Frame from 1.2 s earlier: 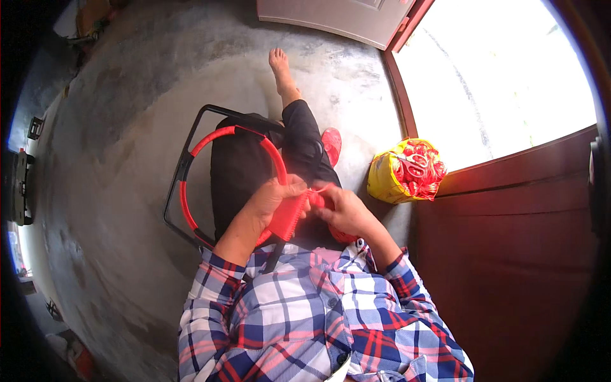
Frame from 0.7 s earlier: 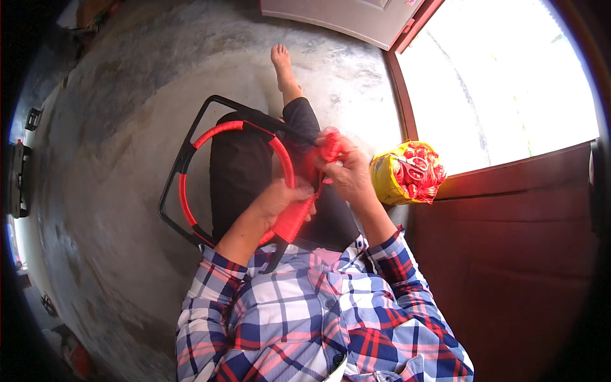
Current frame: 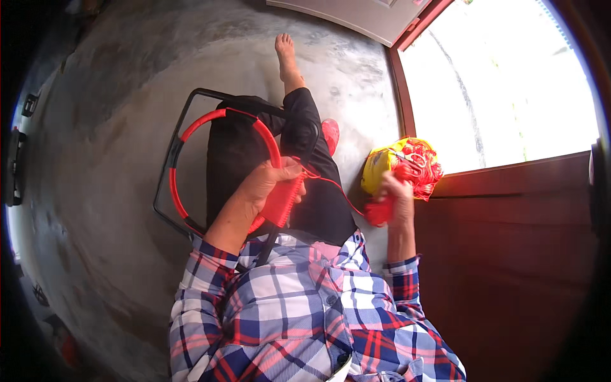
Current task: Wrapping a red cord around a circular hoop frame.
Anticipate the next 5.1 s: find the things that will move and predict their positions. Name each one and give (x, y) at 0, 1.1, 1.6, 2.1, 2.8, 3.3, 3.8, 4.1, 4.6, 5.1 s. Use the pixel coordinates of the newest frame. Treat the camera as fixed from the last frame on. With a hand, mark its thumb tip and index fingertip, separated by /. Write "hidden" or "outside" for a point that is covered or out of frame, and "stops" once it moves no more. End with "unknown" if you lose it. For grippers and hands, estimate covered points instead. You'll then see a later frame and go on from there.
black metal frame with red-wrapped hoop: (231, 172) (233, 173) (236, 169) (239, 171) (235, 171) (235, 170) (231, 173) (231, 176) (243, 167) (235, 172)
bundle of red cord: (386, 202) (377, 214) (304, 153) (302, 150) (387, 191) (361, 196) (365, 241) (404, 202) (323, 165) (365, 201)
left hand: (300, 166)/(299, 171) (300, 168)/(301, 171) (290, 162)/(288, 137) (292, 161)/(308, 159) (303, 167)/(304, 169) (310, 176)/(314, 178) (299, 159)/(307, 167) (297, 168)/(299, 174) (313, 177)/(313, 181) (297, 165)/(299, 170)
right hand: (387, 178)/(385, 177) (370, 197)/(373, 196) (305, 161)/(301, 141) (328, 175)/(330, 164) (411, 193)/(406, 172) (359, 187)/(358, 170) (355, 245)/(362, 234) (409, 186)/(407, 174) (317, 160)/(326, 124) (369, 188)/(371, 184)

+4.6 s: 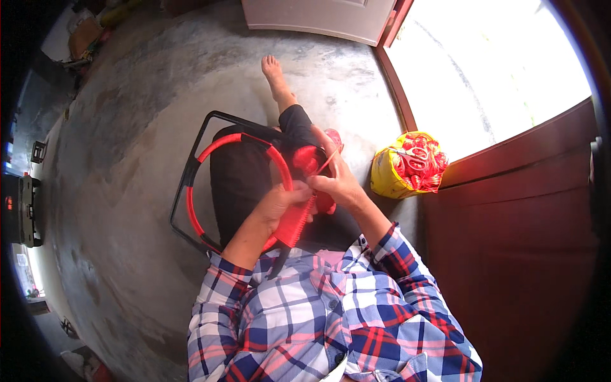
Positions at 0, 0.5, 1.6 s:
bundle of red cord: (315, 177) (361, 204) (343, 203)
left hand: (308, 189)/(310, 193) (292, 181)/(295, 185) (287, 185)/(292, 185)
right hand: (308, 173)/(311, 138) (362, 191)/(365, 187) (323, 200)/(324, 198)

